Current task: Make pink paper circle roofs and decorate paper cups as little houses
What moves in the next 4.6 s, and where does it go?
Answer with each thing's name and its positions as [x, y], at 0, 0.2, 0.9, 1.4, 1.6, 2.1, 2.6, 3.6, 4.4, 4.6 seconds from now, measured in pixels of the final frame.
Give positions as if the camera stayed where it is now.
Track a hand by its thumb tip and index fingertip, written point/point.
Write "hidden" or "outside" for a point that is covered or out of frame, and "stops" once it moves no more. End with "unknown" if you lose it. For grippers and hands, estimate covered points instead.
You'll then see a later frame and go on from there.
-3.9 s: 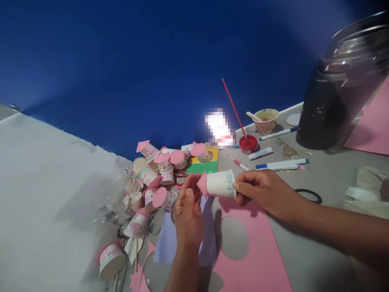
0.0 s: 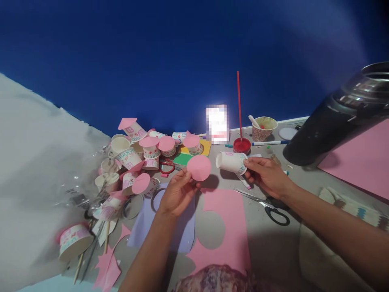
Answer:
white paper cup with drawn grass and window: [233, 163] [229, 170] [229, 177] [222, 177] [223, 176] [223, 178] [225, 179] [225, 180] [222, 181] [221, 187]
pink paper cone roof: [199, 168] [203, 171] [207, 177] [203, 174] [203, 175] [205, 175] [208, 175] [212, 174] [208, 175] [207, 175]
left hand: [194, 171]/[198, 176] [198, 174]/[198, 174] [204, 180]/[204, 180] [194, 170]/[202, 160] [195, 171]/[204, 162] [198, 173]/[208, 164] [203, 175]/[210, 165] [205, 173]/[216, 166] [200, 176]/[209, 164] [190, 182]/[206, 165]
right hand: [242, 161]/[243, 168] [240, 167]/[241, 176] [240, 174]/[239, 184] [230, 184]/[238, 193] [236, 185]/[246, 198] [235, 194]/[240, 199] [238, 197]/[240, 207] [237, 198]/[235, 205] [231, 202]/[232, 207] [230, 212]/[223, 205]

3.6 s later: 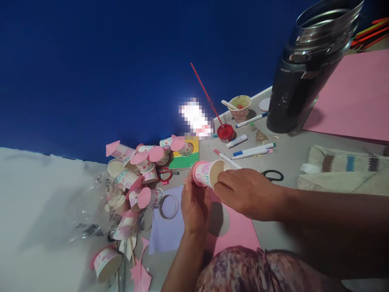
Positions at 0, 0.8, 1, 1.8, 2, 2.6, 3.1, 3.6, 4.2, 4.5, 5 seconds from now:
white paper cup with drawn grass and window: [210, 174] [208, 175] [206, 182] [208, 186] stops
left hand: [187, 174]/[199, 163] [184, 179]/[194, 163] [173, 188]/[189, 166] [190, 183]/[190, 167] [191, 183]/[190, 168] [193, 182]/[192, 168] [192, 181]/[192, 166] [188, 181]/[193, 166] [176, 183]/[190, 167] [180, 182]/[193, 167] [175, 185]/[193, 169]
right hand: [224, 187]/[225, 194] [220, 192]/[223, 196] [218, 202]/[213, 198] [219, 206]/[210, 197] [219, 207]/[209, 197] [220, 208]/[213, 201] [220, 204]/[213, 201] [219, 204]/[215, 201] [219, 203]/[211, 198] [218, 206]/[210, 199] [217, 208]/[211, 203]

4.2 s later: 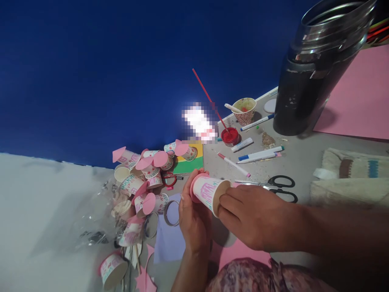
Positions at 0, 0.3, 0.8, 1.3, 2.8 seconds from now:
white paper cup with drawn grass and window: [210, 193] [211, 193] [211, 193] [214, 174] [170, 181]
pink paper cone roof: [194, 185] [196, 184] [195, 184] [194, 176] [161, 174]
left hand: [180, 190]/[194, 173] [184, 189]/[197, 173] [179, 193]/[197, 175] [166, 197]/[178, 174] [168, 181]/[159, 174]
right hand: [225, 213]/[217, 206] [224, 215]/[216, 208] [223, 217]/[217, 211] [218, 175]/[228, 181] [226, 187]/[235, 193]

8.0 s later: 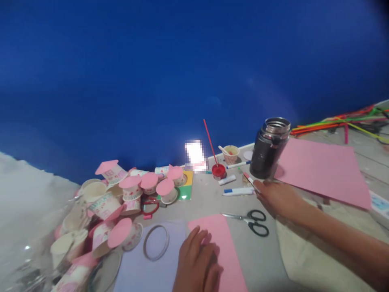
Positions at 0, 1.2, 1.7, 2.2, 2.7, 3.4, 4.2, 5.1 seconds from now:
metal bangle ring: [156, 243] [156, 243] [156, 243] [197, 241] [232, 234] [231, 233] [228, 240] [227, 241]
white marker with pink cap: [251, 181] [262, 188] stops
pink paper sheet with circle cutouts: [223, 247] [229, 282] [233, 282] [233, 282] [233, 282] [236, 275] [228, 283] [234, 274]
black-handled scissors: [250, 221] [245, 221] [253, 212] stops
left hand: [214, 265]/[214, 249] outside [186, 287]/[186, 266] [204, 250]/[192, 225] [242, 253]/[228, 217] outside/[232, 266] [222, 261]/[220, 241] [221, 265]/[227, 258]
right hand: [262, 194]/[256, 187] [253, 229]/[259, 225] [262, 219]/[273, 222] [261, 218]/[270, 218] [261, 218]/[270, 217] [255, 217]/[265, 219] [251, 238]/[241, 231] [249, 240]/[238, 232]

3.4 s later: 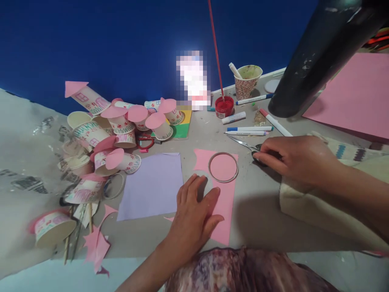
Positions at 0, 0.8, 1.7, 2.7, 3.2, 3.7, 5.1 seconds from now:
metal bangle ring: [223, 167] [218, 172] [218, 173] [216, 170] [220, 168] [218, 172] [216, 172]
pink paper sheet with circle cutouts: [221, 199] [213, 203] [220, 197] [209, 202] stops
left hand: [219, 215]/[219, 192] [209, 188]/[208, 172] [207, 190]/[215, 186] [205, 188]/[213, 176] [207, 189]/[210, 174] [189, 189]/[191, 183] [213, 180]/[215, 167]
right hand: [256, 153]/[267, 157] [245, 172]/[235, 166] [242, 174]/[231, 167] [246, 164]/[248, 171] [257, 160]/[263, 167] [250, 169]/[249, 171] [289, 124]/[291, 130]

